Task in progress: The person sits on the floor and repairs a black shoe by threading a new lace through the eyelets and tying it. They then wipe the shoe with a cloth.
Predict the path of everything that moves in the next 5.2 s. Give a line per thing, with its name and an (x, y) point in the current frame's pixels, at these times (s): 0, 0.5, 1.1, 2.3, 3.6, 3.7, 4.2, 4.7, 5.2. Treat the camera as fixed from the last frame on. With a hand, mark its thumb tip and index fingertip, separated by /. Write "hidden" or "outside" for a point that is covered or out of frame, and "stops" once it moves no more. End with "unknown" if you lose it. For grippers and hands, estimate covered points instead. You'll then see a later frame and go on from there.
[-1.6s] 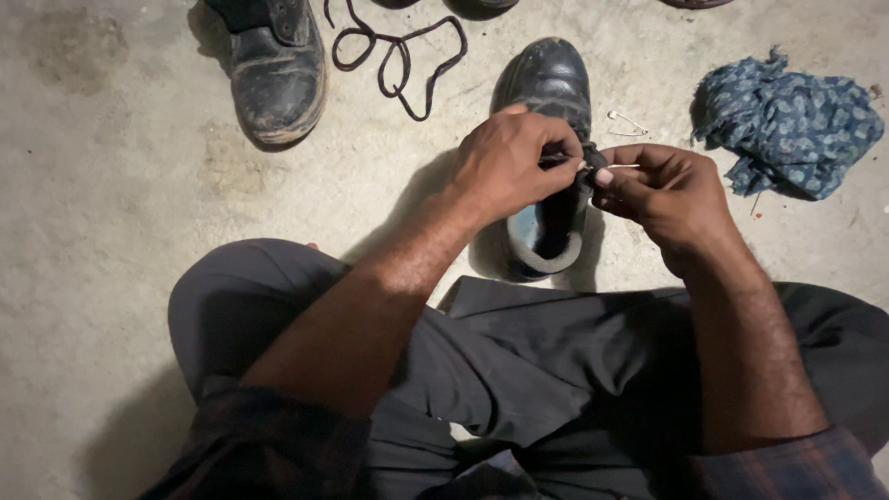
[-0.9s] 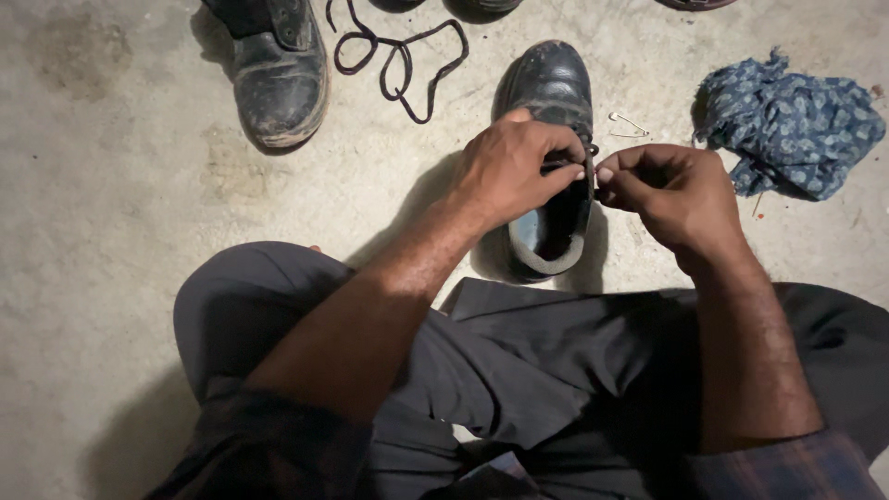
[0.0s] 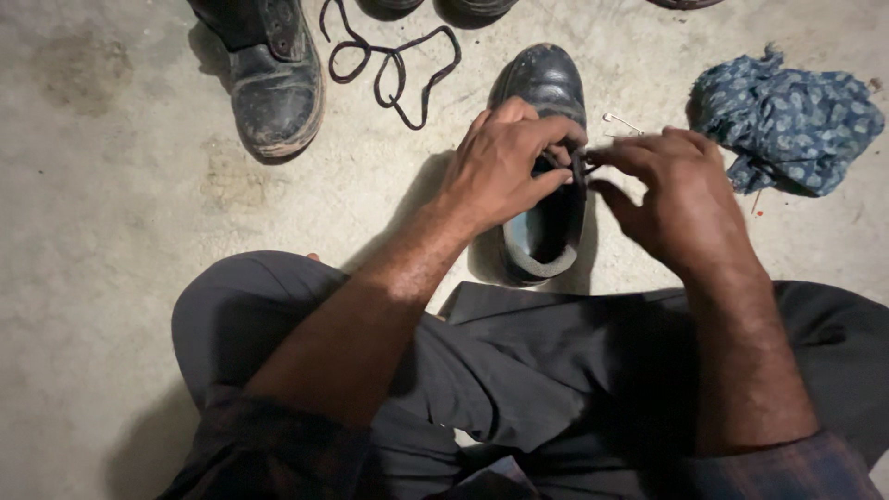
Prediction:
black shoelace: (588, 165) (557, 146) (553, 150) (564, 152) (601, 118) stops
left hand: (566, 179)/(580, 140) (510, 131)/(511, 133) (519, 152)/(499, 190) (538, 154)/(514, 149) (585, 121)/(586, 104) (585, 121)/(587, 108) (581, 116)/(587, 94) (587, 129)/(593, 110) (579, 123)/(601, 103)
right hand: (596, 187)/(591, 151) (610, 199)/(608, 155) (601, 175)/(596, 177) (611, 156)/(606, 164) (620, 114)/(614, 93) (618, 115)/(610, 93) (609, 117)/(604, 94) (624, 105)/(608, 92) (614, 98)/(633, 73)

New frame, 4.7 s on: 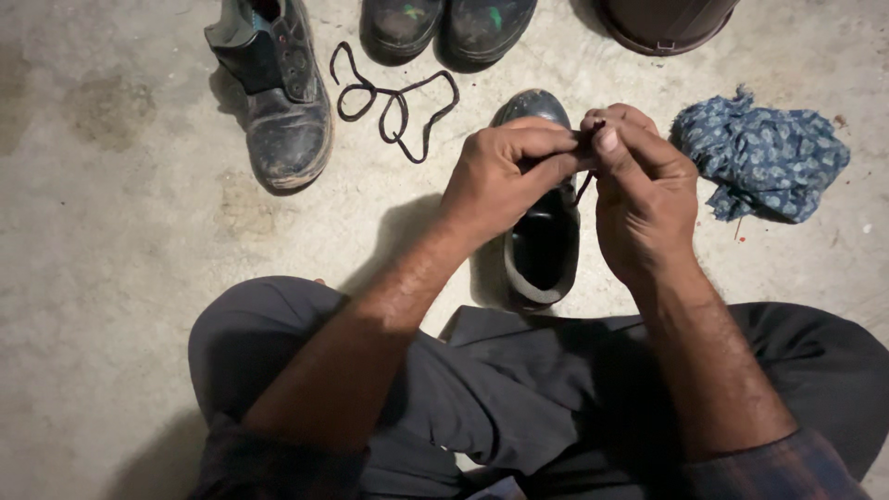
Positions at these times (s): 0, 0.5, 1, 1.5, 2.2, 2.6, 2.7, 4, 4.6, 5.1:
black laced shoe with grey collar: (540, 204) (540, 204) (546, 214) (546, 208) (593, 172) (591, 169) (589, 169) (530, 176) (529, 170) (536, 172)
black shoelace: (586, 150) (583, 150) (593, 165) (614, 118) (640, 90) (694, 61) (687, 57) (552, 102) (546, 102) (563, 102)
left hand: (575, 161)/(580, 145) (568, 157)/(587, 139) (584, 162)/(589, 111) (426, 35)/(470, 48) (554, 216)/(572, 228) (480, 130)/(484, 112) (487, 140)/(488, 124) (552, 124)/(547, 102) (554, 105)/(552, 94) (567, 110)/(571, 93)
right hand: (607, 141)/(592, 130) (597, 135)/(613, 114) (611, 130)/(624, 111) (660, 73)/(666, 61) (717, 15)/(729, 7) outside outside (574, 83)/(568, 68) (549, 175)/(548, 103) (561, 172)/(570, 127)

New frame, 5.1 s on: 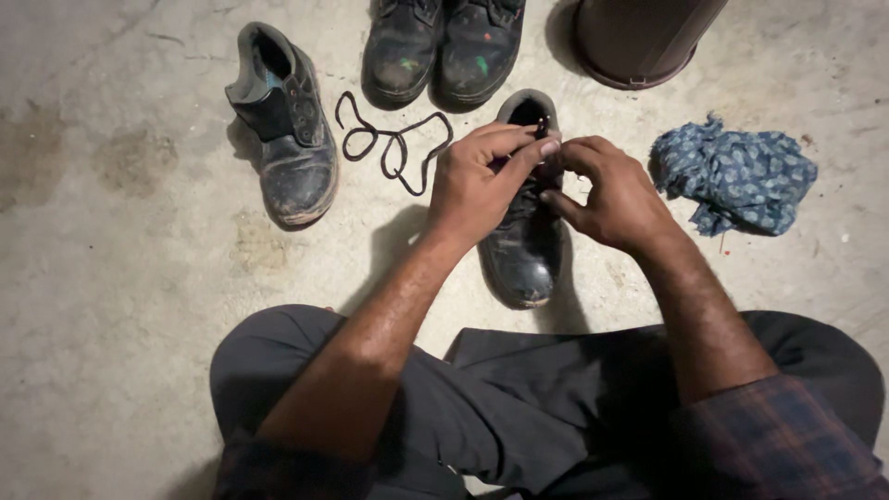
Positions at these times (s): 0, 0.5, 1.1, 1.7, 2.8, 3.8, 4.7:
black shoelace: (542, 140) (548, 141) (564, 135) (566, 159) (548, 170) (547, 182) (539, 185)
left hand: (546, 148)/(549, 133) (547, 149)/(547, 142) (555, 143)/(558, 138) (573, 170)/(572, 150) (541, 172)/(561, 146) (524, 174)/(536, 162) (503, 193)/(502, 165)
right hand: (548, 200)/(553, 161) (561, 156)/(558, 137) (581, 140)/(582, 134) (569, 179)/(556, 173) (571, 178)/(557, 162) (572, 192)/(577, 172) (592, 175)/(595, 165)

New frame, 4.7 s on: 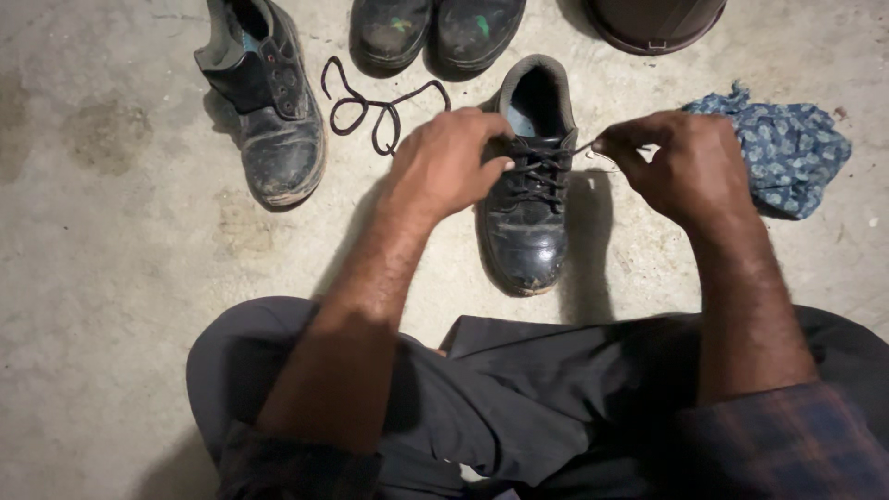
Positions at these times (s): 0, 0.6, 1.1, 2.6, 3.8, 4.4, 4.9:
black shoelace: (545, 158) (541, 160) (541, 159) (552, 154) (552, 143) stops
left hand: (505, 167)/(503, 136) (508, 149)/(507, 136) (510, 152)/(508, 138) (537, 138)/(533, 146) (539, 159)/(542, 142) (528, 152)/(543, 133) (526, 138)/(528, 139)
right hand: (604, 146)/(607, 134) (591, 171)/(591, 130) (569, 173)/(584, 158) (579, 145)/(585, 146) (563, 135)/(566, 124) (579, 131)/(600, 107) (589, 129)/(585, 120)

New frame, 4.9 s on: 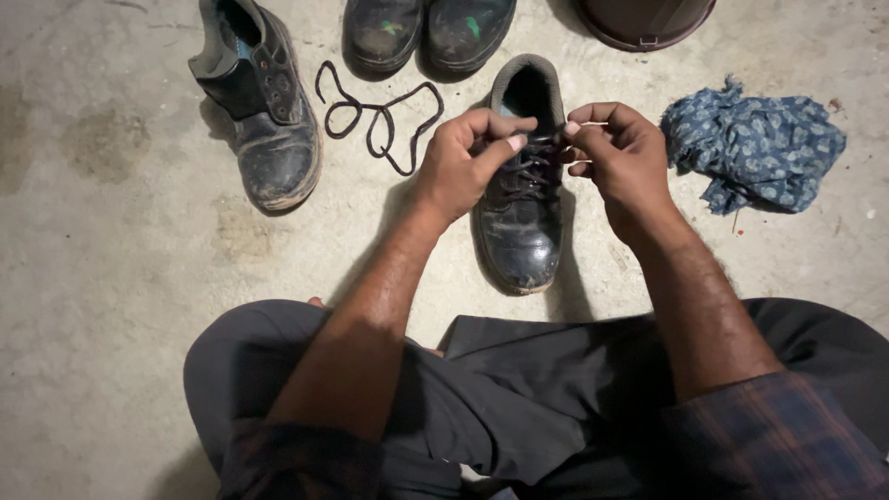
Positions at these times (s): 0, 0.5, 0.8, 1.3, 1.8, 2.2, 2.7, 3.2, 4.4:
black shoelace: (543, 143) (539, 147) (546, 141) (536, 144) (538, 144) (535, 147) (525, 154) (529, 162) (542, 159)
left hand: (515, 139)/(517, 140) (504, 125)/(510, 137) (531, 152)/(529, 140) (529, 156)/(524, 109) (526, 157)/(519, 78) (525, 157)/(516, 101) (513, 148)/(538, 105) (517, 148)/(543, 115) (526, 149)/(535, 131)
right hand: (578, 128)/(574, 119) (573, 130)/(584, 109) (566, 130)/(592, 107) (551, 146)/(540, 127) (546, 144)/(539, 127) (547, 157)/(547, 138) (532, 164)/(537, 138) (537, 171)/(543, 153) (545, 159)/(552, 140)

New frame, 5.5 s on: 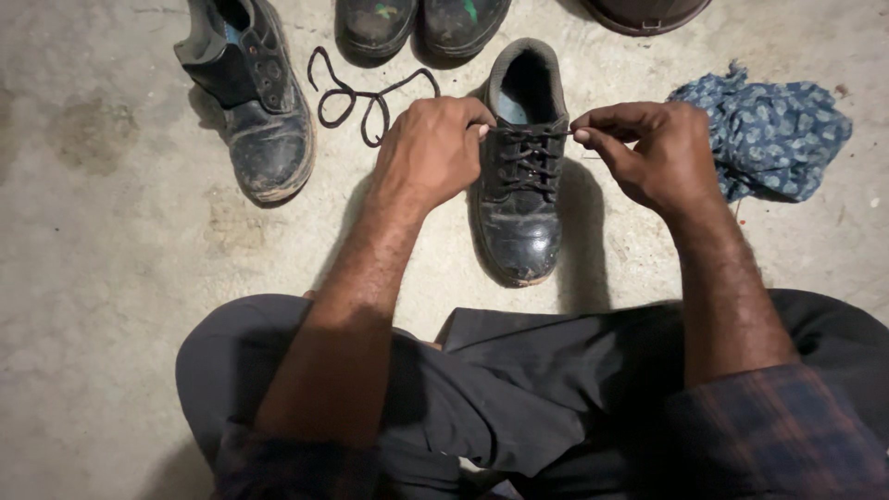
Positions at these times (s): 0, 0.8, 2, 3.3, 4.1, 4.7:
left hand: (475, 124)/(484, 119) (528, 150)/(527, 125) (522, 147)/(516, 124) (510, 139)/(529, 117) (519, 145)/(524, 123) (514, 149)/(518, 132)
right hand: (579, 132)/(580, 121) (543, 147)/(544, 124) (555, 143)/(553, 126) (548, 172)/(547, 141) (551, 159)/(556, 139) (559, 151)/(563, 134)

